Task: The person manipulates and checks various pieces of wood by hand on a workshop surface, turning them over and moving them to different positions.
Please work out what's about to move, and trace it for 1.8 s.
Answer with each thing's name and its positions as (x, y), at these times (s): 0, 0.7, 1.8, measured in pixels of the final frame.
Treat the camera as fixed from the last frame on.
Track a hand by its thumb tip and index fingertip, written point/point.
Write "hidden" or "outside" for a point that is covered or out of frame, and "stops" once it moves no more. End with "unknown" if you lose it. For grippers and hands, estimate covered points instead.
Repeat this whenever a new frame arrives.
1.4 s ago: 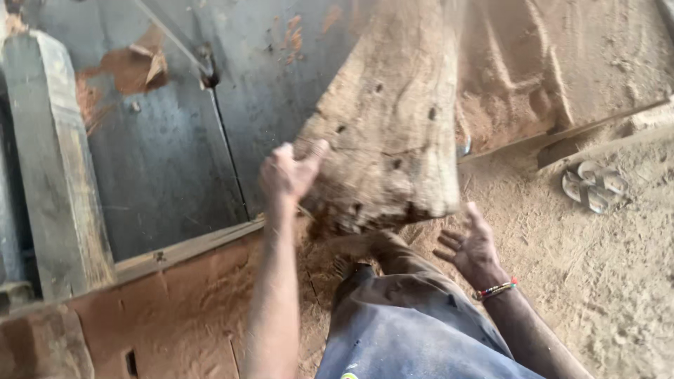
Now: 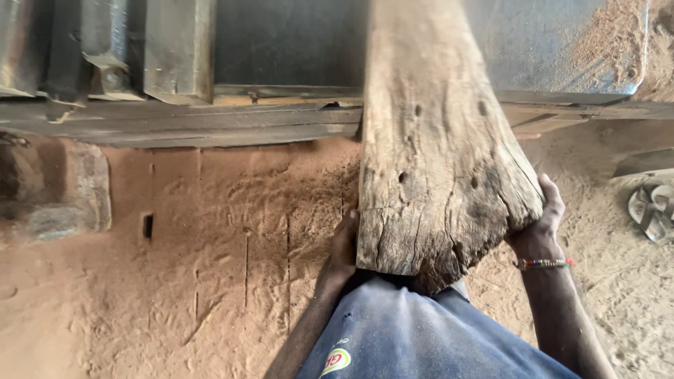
weathered wooden slab with holes: (435, 151) (427, 93) (431, 40)
left hand: (353, 213)/(364, 187) (341, 175)/(356, 143) (397, 127)/(359, 96)
right hand: (546, 177)/(514, 170) (538, 117)/(506, 117) (435, 140)/(443, 103)

